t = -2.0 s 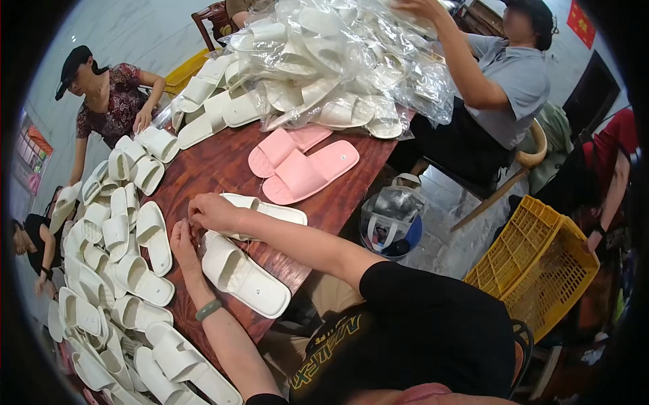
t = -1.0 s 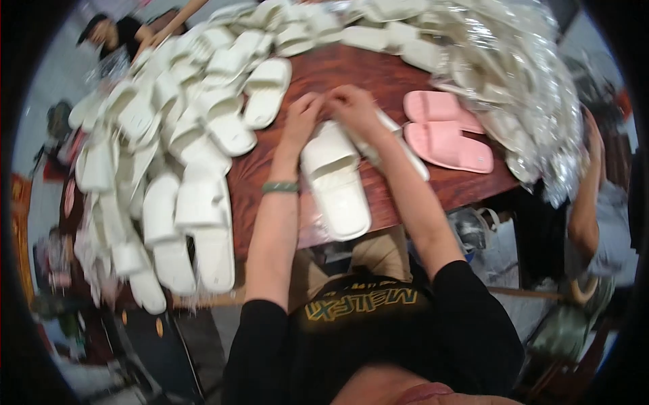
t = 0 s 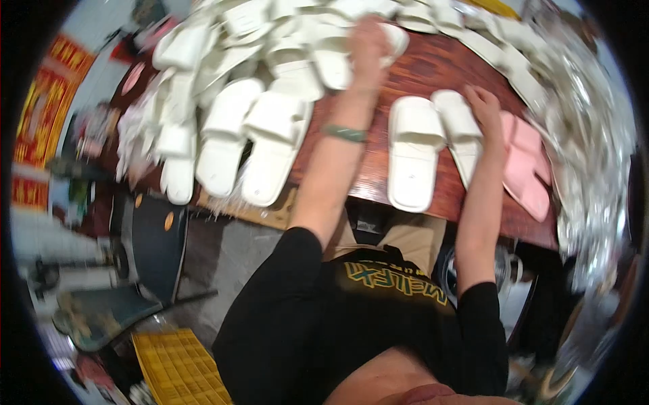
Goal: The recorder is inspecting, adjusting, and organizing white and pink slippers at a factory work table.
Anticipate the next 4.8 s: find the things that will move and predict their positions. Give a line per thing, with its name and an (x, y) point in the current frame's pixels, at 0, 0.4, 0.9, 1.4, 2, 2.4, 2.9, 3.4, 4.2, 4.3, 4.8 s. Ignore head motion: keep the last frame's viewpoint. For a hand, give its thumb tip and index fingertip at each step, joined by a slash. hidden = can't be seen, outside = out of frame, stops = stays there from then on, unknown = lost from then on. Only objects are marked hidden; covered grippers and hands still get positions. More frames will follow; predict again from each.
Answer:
white slipper: (414, 152) (414, 152) (405, 129) (366, 94) (177, 4) (175, 35) hidden hidden hidden hidden hidden
white slipper: (460, 134) (460, 134) (454, 130) (409, 121) outside (195, 19) (142, 52) hidden hidden hidden hidden
pink slipper: (522, 177) (522, 177) (522, 177) (522, 177) (522, 177) (522, 177) (522, 177) (522, 177) (522, 177) (512, 172) (442, 143)
pink slipper: (528, 147) (528, 147) (528, 147) (528, 147) (528, 147) (528, 147) (528, 147) (528, 147) (528, 147) (522, 139) (493, 149)
left hand: (377, 26)/(386, 31) (431, 210)/(423, 213) (450, 137)/(428, 132) (386, 95)/(382, 99) outside (180, 19)/(178, 24) outside (438, 105)/(443, 107) (403, 84)/(403, 85) stops
right hand: (466, 86)/(464, 90) (471, 95)/(474, 96) (465, 85)/(469, 96) (461, 88)/(457, 92) (456, 95)/(457, 94) (457, 95)/(460, 95) (453, 93)/(456, 92) (436, 90)/(440, 86) (533, 170)/(541, 156) (525, 161)/(530, 146) (468, 137)/(476, 140)

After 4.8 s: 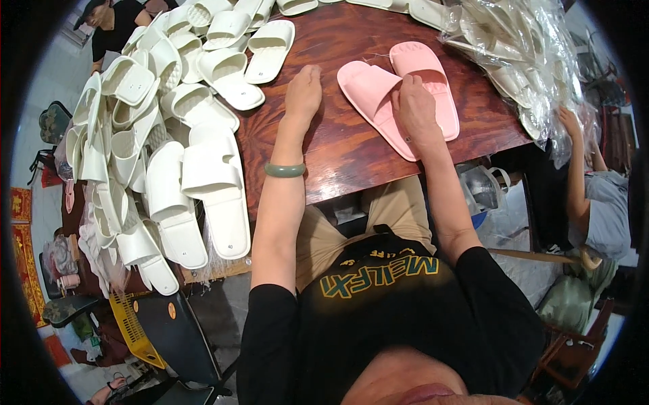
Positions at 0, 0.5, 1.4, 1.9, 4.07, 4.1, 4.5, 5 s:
pink slipper: (377, 105) (352, 114) (353, 119) (353, 119) (351, 114) (351, 115) (351, 112) (346, 112)
pink slipper: (428, 86) (393, 85) (397, 93) stops
left hand: (315, 67)/(317, 72) (312, 67)/(316, 70) (383, 94)/(390, 92) (315, 64)/(315, 62) (305, 63)/(304, 64) (302, 62)/(301, 65) (314, 64)/(301, 77) (307, 75)/(304, 87)
right hand: (398, 87)/(407, 86) (378, 89)/(384, 85) (440, 155)/(433, 147) (397, 132)/(395, 129) (364, 113)/(369, 114) (361, 110)/(366, 111) (353, 102)/(363, 105) (350, 103)/(355, 102)

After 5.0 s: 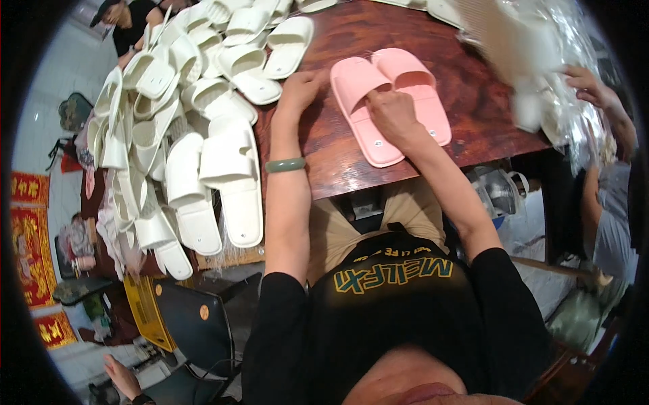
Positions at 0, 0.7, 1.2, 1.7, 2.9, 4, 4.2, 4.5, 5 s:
pink slipper: (365, 109) (373, 112) (372, 129) stops
pink slipper: (416, 93) (416, 93) (419, 94) (423, 103) (407, 91) (423, 98) (421, 98) (433, 98) (409, 92)
left hand: (327, 72)/(325, 83) (353, 42)/(359, 51) (389, 52)/(388, 55) (384, 68)/(386, 71) (367, 61)/(367, 68) (376, 58)/(360, 67) (367, 56)/(356, 65) (361, 42)/(360, 44) (358, 43)/(364, 43)
right hand: (370, 100)/(375, 100) (385, 110)/(389, 111) (438, 134)/(434, 118) (426, 165)/(416, 145) (411, 94)/(408, 89) (403, 101)/(398, 94) (399, 101)/(394, 93) (406, 98)/(401, 92) (358, 56)/(350, 49)

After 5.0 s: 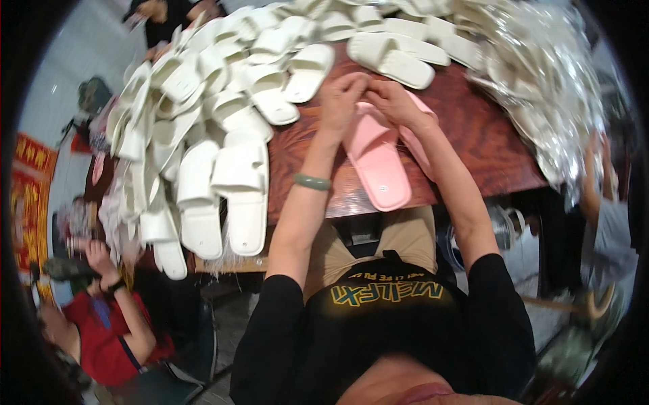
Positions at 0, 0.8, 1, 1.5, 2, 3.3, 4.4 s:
thin clear plastic tie: (366, 85) (363, 86) (362, 86) (361, 89) (351, 85) (360, 92) (363, 97)
left hand: (364, 79)/(369, 79) (356, 85)/(363, 88) (361, 88)/(365, 87) (343, 94)/(348, 93) (336, 88)/(339, 89) (353, 93)/(358, 96) (357, 97)/(360, 98)
right hand: (362, 92)/(356, 84) (362, 91)/(360, 88) (365, 85)/(363, 85) (379, 84)/(372, 86) (366, 88)/(365, 84) (365, 94)/(366, 91) (371, 94)/(371, 91)

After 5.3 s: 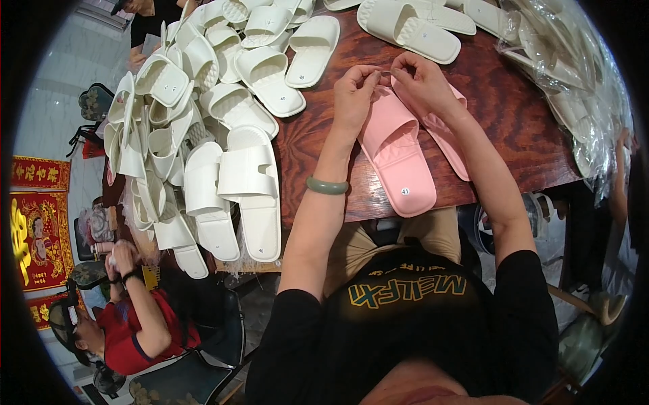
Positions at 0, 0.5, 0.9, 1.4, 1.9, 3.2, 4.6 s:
pink slipper: (396, 152) (396, 152) (396, 152) (396, 152) (396, 152) (396, 152) (376, 124)
left hand: (376, 74)/(381, 71) (377, 74)/(381, 71) (381, 75)/(384, 72) (382, 76)/(385, 73) (383, 75)/(386, 73) (382, 74)/(386, 74) (409, 104)/(395, 115)
right hand: (394, 70)/(395, 68) (392, 72)/(393, 71) (393, 72)/(394, 71) (394, 73)/(394, 70) (395, 72)/(395, 71) (393, 72)/(393, 73) (460, 37)/(454, 42)

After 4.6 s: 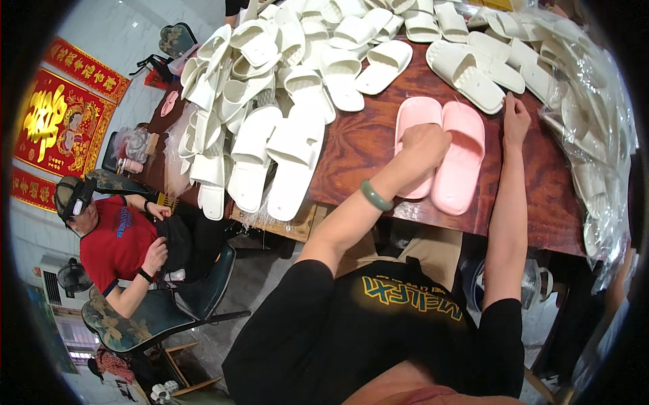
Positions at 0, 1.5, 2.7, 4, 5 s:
pink slipper: (416, 145) (333, 47) stops
pink slipper: (458, 157) (396, 61) stops
white slipper: (464, 76) (420, 123) (409, 134) (419, 149) (419, 149)
white slipper: (495, 67) (440, 60) (512, 91) (465, 147) (465, 147)
left hand: (446, 134)/(433, 141) (409, 122)/(399, 125) (399, 124)/(383, 128) (402, 87)/(419, 88) (409, 99)/(413, 99)
right hand: (509, 93)/(504, 97) (495, 87)/(500, 90) (521, 104)/(524, 90) (432, 155)/(431, 148) (461, 191)/(465, 192)

